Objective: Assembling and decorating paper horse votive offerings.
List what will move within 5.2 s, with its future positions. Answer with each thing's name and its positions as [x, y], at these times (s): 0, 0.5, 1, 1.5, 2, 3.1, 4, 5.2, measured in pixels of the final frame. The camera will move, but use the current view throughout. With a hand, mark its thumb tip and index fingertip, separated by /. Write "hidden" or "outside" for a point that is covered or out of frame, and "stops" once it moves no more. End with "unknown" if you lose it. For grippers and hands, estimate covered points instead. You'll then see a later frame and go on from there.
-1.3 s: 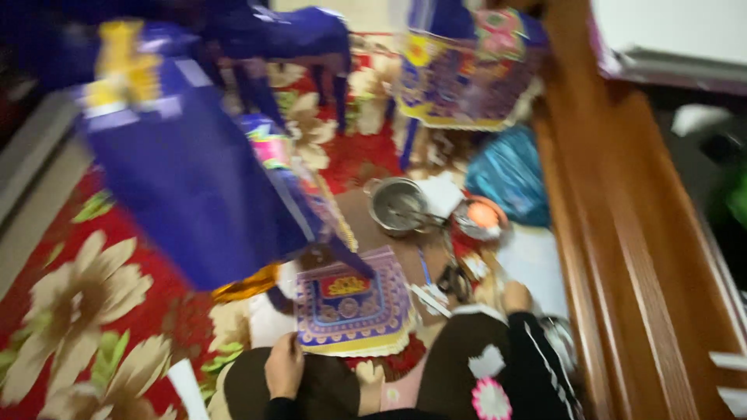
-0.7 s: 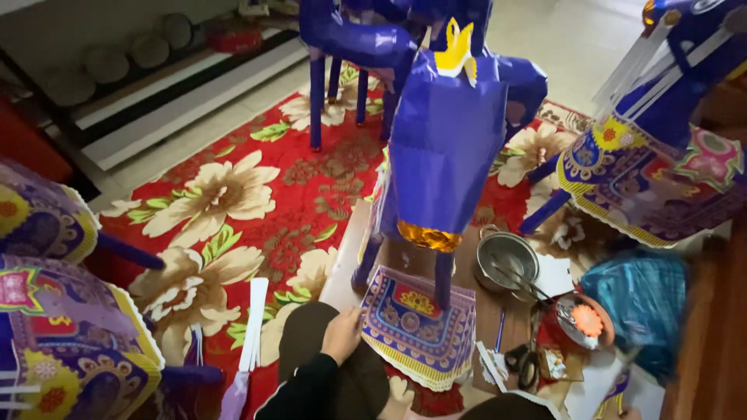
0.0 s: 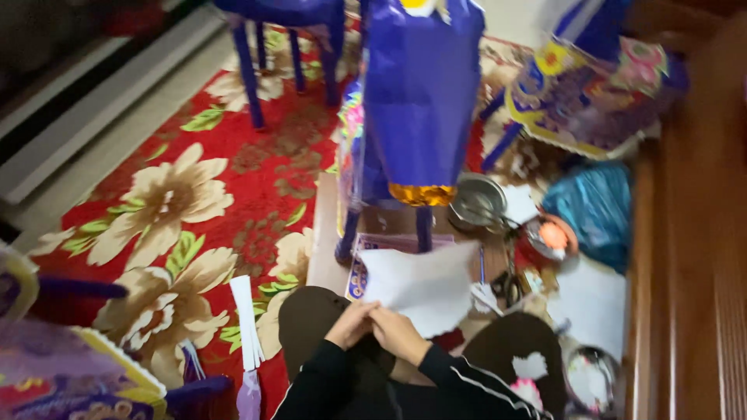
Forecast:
purple patterned paper cutout with white back: [418, 287] [410, 310] [422, 309] [418, 303] [415, 309] [411, 309] [411, 306] [399, 312]
thin dark glue brush: [483, 215] [483, 215] [487, 223] [464, 241] [488, 307] [475, 300] [377, 290] [452, 319]
left hand: [378, 302]/[382, 306] [380, 305]/[384, 296] [384, 295]/[386, 293] [382, 298]/[381, 295] [380, 313]/[375, 286] [378, 313]/[372, 286] [371, 308]/[372, 302] [362, 305]/[366, 291]
right hand: [374, 324]/[370, 314] [441, 278]/[437, 274] [501, 242]/[500, 239] [464, 252]/[460, 249] [498, 319]/[497, 310] [472, 320]/[470, 313] [401, 320]/[389, 305] [466, 349]/[461, 340]

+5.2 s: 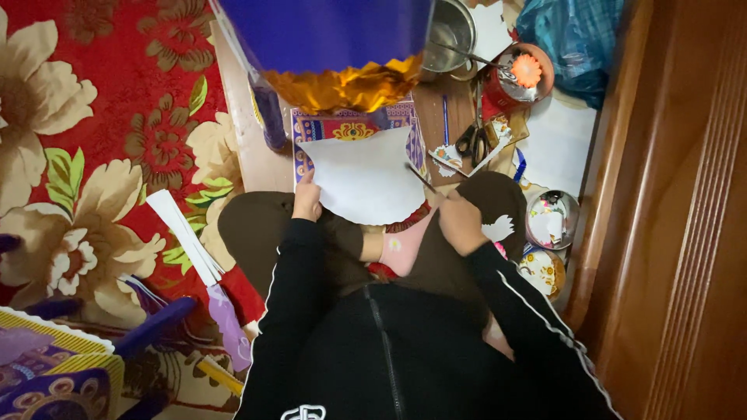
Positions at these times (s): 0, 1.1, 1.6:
thin dark glue brush: [424, 181] [399, 150] [450, 114]
right hand: [440, 207]/[435, 198] [420, 179]/[416, 168] [462, 149]/[463, 132]

